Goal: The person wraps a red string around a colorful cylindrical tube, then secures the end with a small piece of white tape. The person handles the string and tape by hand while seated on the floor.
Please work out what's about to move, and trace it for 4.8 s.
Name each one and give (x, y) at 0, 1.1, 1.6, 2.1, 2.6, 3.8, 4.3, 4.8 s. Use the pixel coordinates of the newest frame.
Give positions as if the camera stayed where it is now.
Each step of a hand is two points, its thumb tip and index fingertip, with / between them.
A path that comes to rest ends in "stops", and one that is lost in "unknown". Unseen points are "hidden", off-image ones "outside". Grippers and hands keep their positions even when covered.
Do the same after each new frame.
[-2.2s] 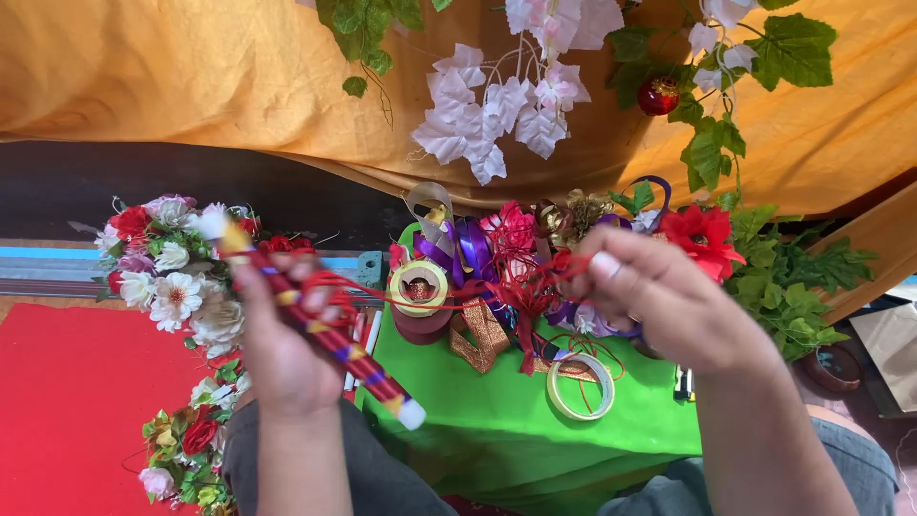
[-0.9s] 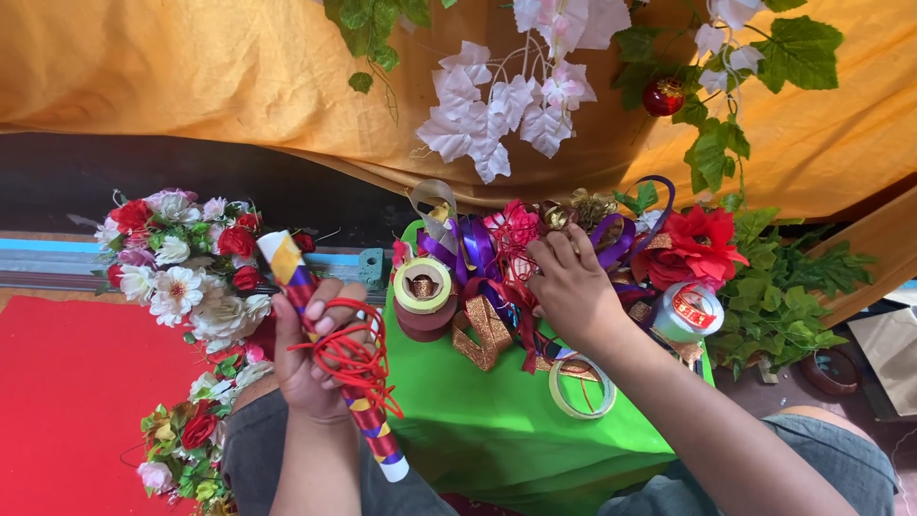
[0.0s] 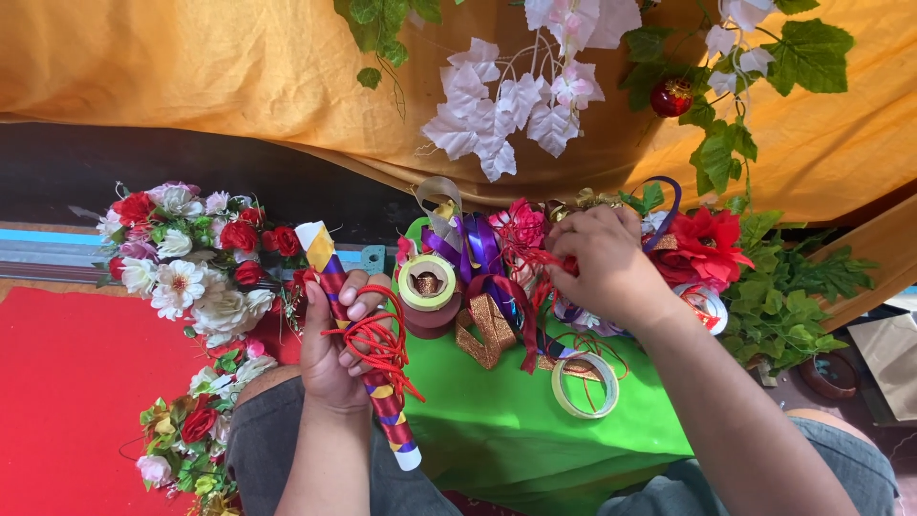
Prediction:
colorful ribbon-wrapped tube: (360, 347) (377, 344) (385, 341) (379, 340) (378, 340) (392, 336) stops
long red string: (377, 341) (392, 338) (401, 332) (394, 332) (394, 329) (410, 325) stops
tangled red cord bundle: (545, 264) (523, 263) stops
dark red satin ribbon: (523, 312) (523, 312) (521, 308) (518, 211) (480, 245) (479, 257) stops
wide copper glitter ribbon: (484, 331) (484, 331) (484, 331) (494, 306) (485, 304) stops
left hand: (313, 282)/(346, 304) (337, 278)/(369, 298) (346, 276)/(377, 294) (337, 273)/(367, 291) (335, 273)/(369, 288) (354, 271)/(383, 285) stops
right hand: (550, 273)/(559, 264) (535, 267)/(530, 248) (525, 318)/(533, 307) (534, 209)/(525, 200) (513, 261)/(498, 244) (545, 367)/(554, 348) (553, 355)/(559, 353) (593, 289)/(596, 288)

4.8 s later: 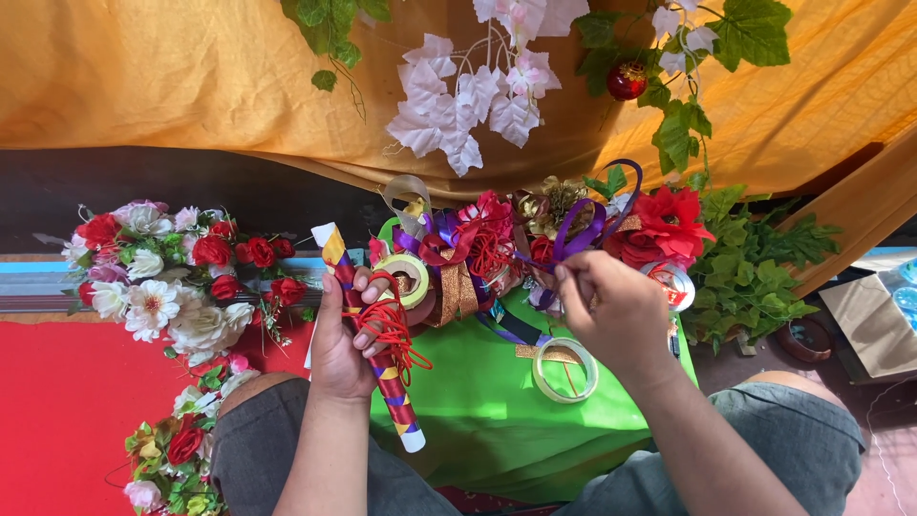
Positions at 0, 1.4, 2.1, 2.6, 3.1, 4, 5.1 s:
colorful ribbon-wrapped tube: (368, 338) (375, 335) (382, 337) (379, 339) (384, 339) (454, 361) (470, 372)
long red string: (387, 327) (393, 325) (403, 330) (401, 332) (404, 331) (485, 344) (502, 346)
thin white tape roll: (565, 370) (565, 370) (553, 342) stops
left hand: (325, 275)/(358, 287) (333, 272)/(368, 284) (346, 274)/(379, 289) (340, 275)/(376, 288) (345, 273)/(380, 286) (443, 299)/(474, 323) (475, 305)/(493, 333)
right hand: (562, 276)/(564, 274) (544, 232)/(544, 179) (545, 374)/(557, 371) (555, 351)/(559, 341) (562, 344)/(558, 329) (510, 393)/(501, 342) (507, 360)/(525, 334)

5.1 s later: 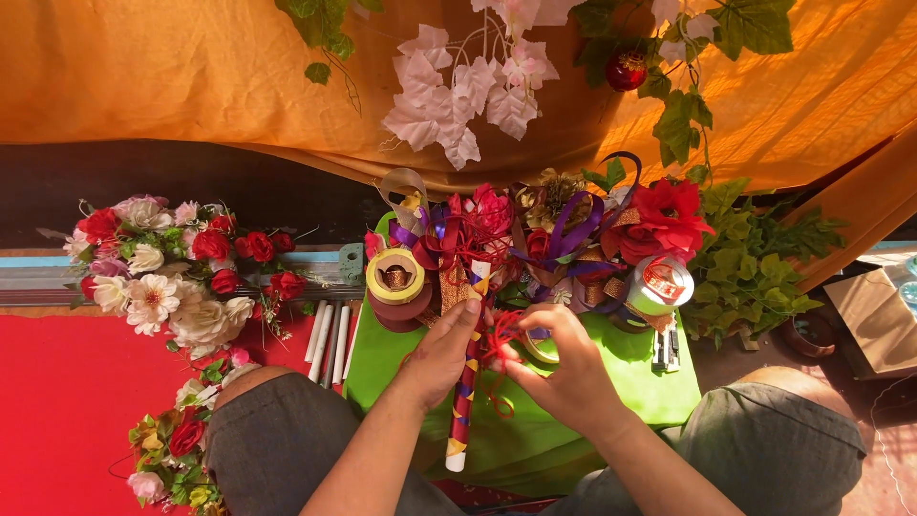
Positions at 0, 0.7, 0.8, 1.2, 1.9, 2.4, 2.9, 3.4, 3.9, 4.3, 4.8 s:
colorful ribbon-wrapped tube: (467, 367) (380, 348) (380, 347) (385, 345) stops
long red string: (499, 341) (403, 340) (404, 338) (409, 335) stops
thin white tape roll: (546, 337) (544, 328) (539, 334) (573, 307) (600, 369) (605, 369) stops
short copper glitter ribbon strip: (540, 338) (540, 338) (540, 338) (540, 338) (540, 338) (541, 334) (534, 318) (528, 305) stops
left hand: (471, 300)/(490, 328) (348, 278)/(379, 305) (350, 278)/(380, 304) (354, 275)/(387, 296) (355, 277)/(383, 301) (353, 279)/(382, 301) (353, 277)/(384, 302) (352, 275)/(388, 291) (354, 275)/(385, 299) (354, 275)/(383, 300) (356, 273)/(391, 290)
right hand: (504, 355)/(522, 329) (542, 358)/(548, 353) (541, 361)/(546, 359) (600, 332)/(601, 327) (602, 395)/(609, 390) (566, 362)/(561, 343) (537, 370)/(528, 325) (519, 359)/(503, 321) (541, 365)/(528, 334) (529, 360)/(520, 320) (555, 345)/(554, 324)

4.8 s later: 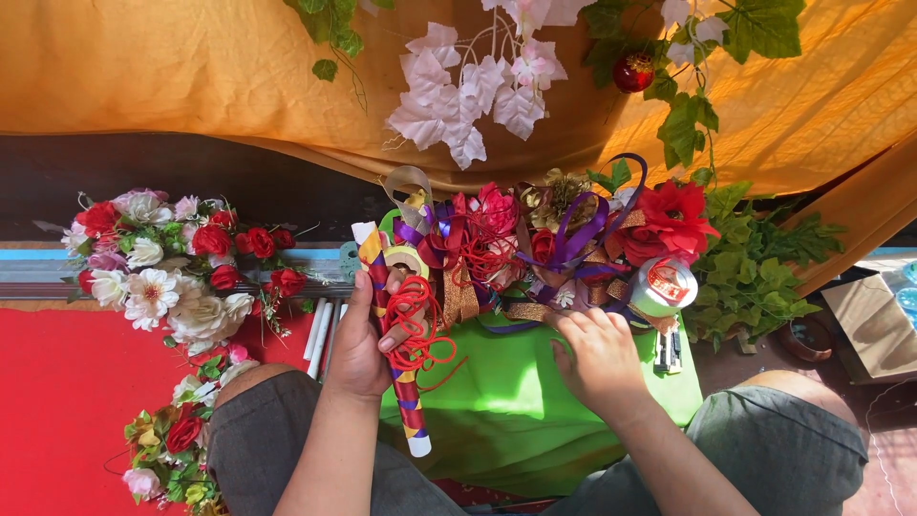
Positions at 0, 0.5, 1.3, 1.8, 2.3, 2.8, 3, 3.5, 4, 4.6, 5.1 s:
colorful ribbon-wrapped tube: (391, 340) (391, 339) (395, 337) (394, 339) (396, 338) (416, 351) (466, 359) (463, 367) (438, 374) (432, 365) (458, 377)
long red string: (414, 327) (414, 326) (418, 324) (417, 326) (417, 325) (444, 341) (496, 339) (511, 337) (555, 380) (482, 450) (504, 391)
left hand: (361, 270)/(396, 287) (361, 270)/(396, 287) (365, 270)/(399, 286) (363, 271)/(398, 286) (367, 270)/(396, 295) (396, 287)/(431, 314) (452, 301)/(480, 315) (450, 303)/(479, 328) (447, 327)/(467, 355) (452, 328)/(468, 351) (473, 344)/(494, 370)
right hand: (556, 345)/(556, 324) (545, 331)/(539, 317) (522, 329)/(512, 298) (535, 341)/(529, 333) (524, 353)/(518, 320) (524, 348)/(521, 336) (517, 399)/(504, 327) (511, 370)/(497, 363) (648, 395)/(635, 405) (527, 509)/(526, 499) (506, 392)/(500, 390)

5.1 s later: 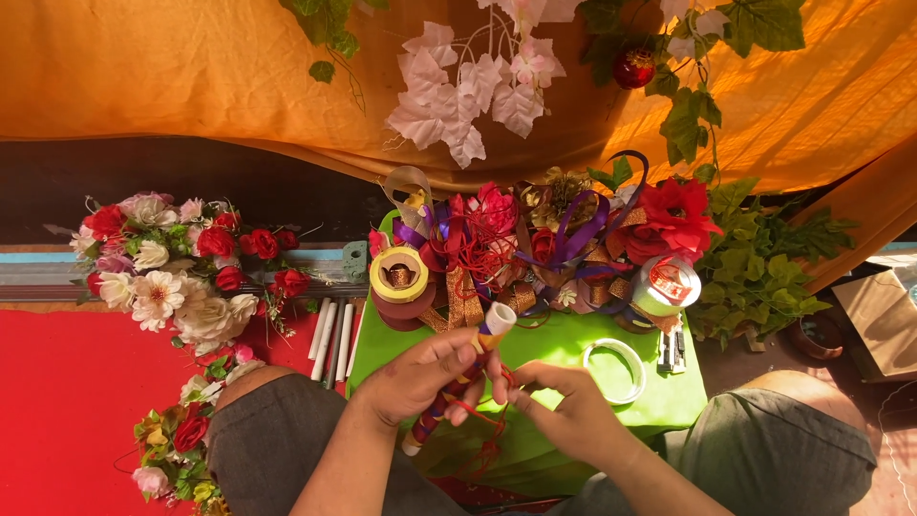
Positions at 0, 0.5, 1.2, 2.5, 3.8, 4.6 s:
colorful ribbon-wrapped tube: (457, 380) (423, 375) (464, 377) (438, 327) (469, 356) (437, 343)
long red string: (504, 394) (529, 392) (516, 360) (510, 305) (525, 326) (563, 304)
left hand: (472, 347)/(494, 373) (452, 328)/(484, 323) (482, 335)/(504, 362) (426, 278)/(457, 302) (455, 298)/(484, 330) (412, 293)/(444, 317)
right hand: (508, 394)/(501, 392) (630, 365)/(608, 372) (531, 346)/(542, 351) (554, 321)/(574, 340) (541, 328)/(545, 342) (711, 304)/(684, 316)

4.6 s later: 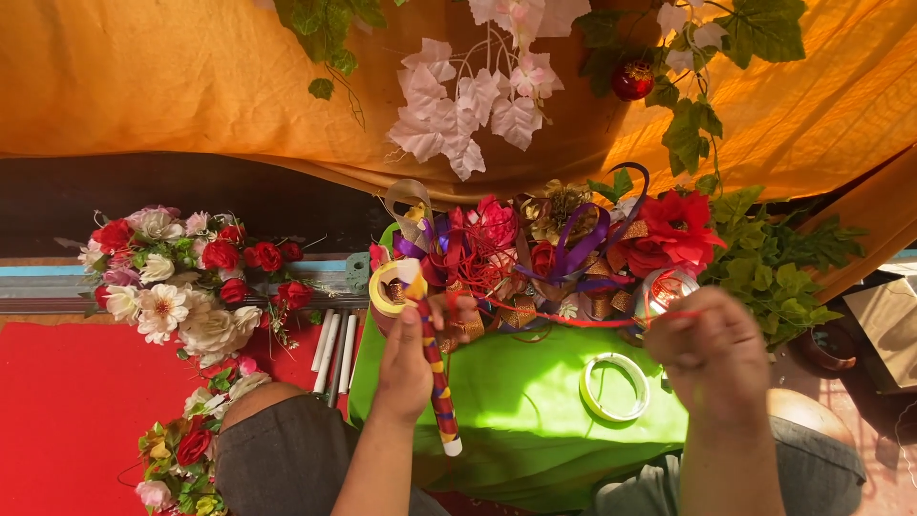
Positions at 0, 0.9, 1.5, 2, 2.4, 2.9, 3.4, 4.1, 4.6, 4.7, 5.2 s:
colorful ribbon-wrapped tube: (433, 358) (440, 359) (484, 349) (504, 350) (508, 346) (501, 351) (500, 357) (475, 367) (406, 408) (444, 397) (434, 391)
long red string: (559, 318) (560, 310) (547, 385) (540, 381) (541, 380) (533, 382) (561, 414) (560, 415) (516, 326) (562, 421) (512, 331)
left hand: (406, 308)/(440, 332) (420, 311)/(455, 334) (501, 344)/(498, 342) (516, 353)/(504, 358) (514, 351)/(500, 350) (512, 349)/(514, 343) (514, 358)/(517, 339) (521, 362)/(518, 364) (419, 343)/(412, 363) (466, 348)/(504, 349) (403, 319)/(405, 328)
right hand: (709, 319)/(683, 331) (705, 293)/(672, 311) (578, 320)/(567, 286) (566, 327)/(566, 330) (566, 328)/(556, 323) (557, 333)/(553, 330) (542, 343)/(545, 336) (525, 369)/(538, 364) (572, 331)/(577, 348) (531, 371)/(542, 380) (563, 339)/(569, 356)

